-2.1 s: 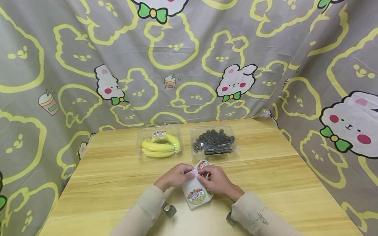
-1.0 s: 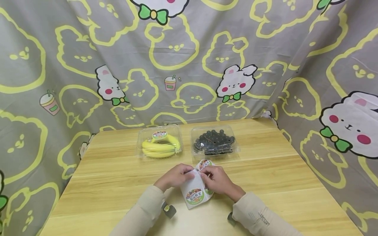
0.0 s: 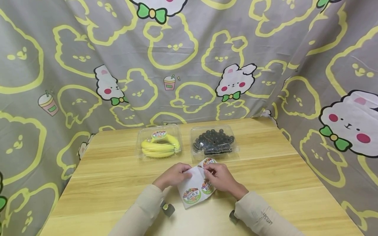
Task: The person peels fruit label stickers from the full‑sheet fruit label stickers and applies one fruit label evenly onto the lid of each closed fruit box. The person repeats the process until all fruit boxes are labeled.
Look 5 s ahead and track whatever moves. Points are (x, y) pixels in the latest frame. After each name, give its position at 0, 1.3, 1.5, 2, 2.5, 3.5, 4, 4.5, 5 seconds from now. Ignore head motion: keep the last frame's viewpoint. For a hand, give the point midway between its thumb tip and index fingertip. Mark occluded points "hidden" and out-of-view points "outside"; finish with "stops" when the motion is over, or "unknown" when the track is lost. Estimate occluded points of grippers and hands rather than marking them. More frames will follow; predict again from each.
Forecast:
round colorful fruit label: (202, 171) (207, 169) (207, 169) (208, 168) (208, 167) (210, 166) (210, 165) (212, 163) (212, 161)
right hand: (204, 173) (212, 169) (213, 169) (215, 168) (216, 165) (218, 165) stops

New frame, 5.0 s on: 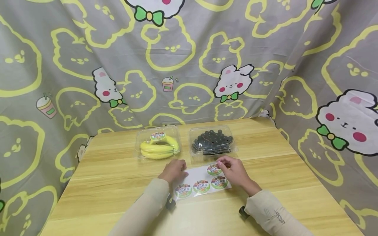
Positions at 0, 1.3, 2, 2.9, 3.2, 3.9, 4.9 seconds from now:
left hand: (187, 174) (193, 167) (206, 166) (207, 166) (207, 166) (206, 161) (201, 156)
right hand: (218, 165) (218, 159) (212, 161) (212, 159) stops

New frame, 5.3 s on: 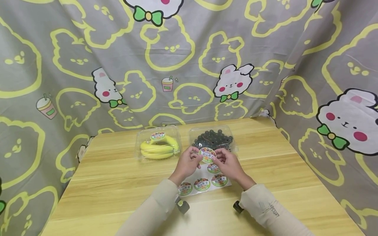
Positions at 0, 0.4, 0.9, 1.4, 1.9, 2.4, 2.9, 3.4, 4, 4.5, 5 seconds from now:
round colorful fruit label: (207, 155) (207, 155) (208, 150) (210, 142) (210, 137) stops
left hand: (202, 155) (201, 154) (202, 151) (204, 144) (205, 139) stops
right hand: (213, 157) (214, 155) (216, 150) (218, 141) (216, 136) stops

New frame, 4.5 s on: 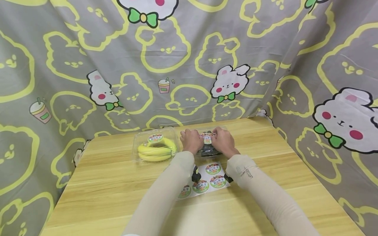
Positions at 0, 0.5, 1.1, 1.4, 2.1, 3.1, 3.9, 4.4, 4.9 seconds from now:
left hand: (201, 139) (201, 139) (200, 139) (201, 139) (203, 140) (186, 150) (161, 160) (186, 155) (189, 153)
right hand: (213, 135) (213, 135) (213, 136) (213, 137) (211, 137) (216, 142) (231, 143) (234, 148) (233, 146)

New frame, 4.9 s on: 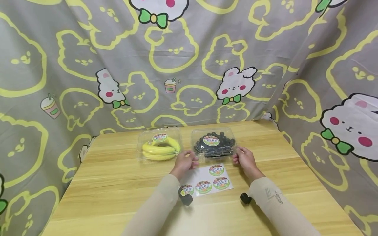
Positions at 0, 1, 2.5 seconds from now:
left hand: (194, 154) (195, 149) (194, 168)

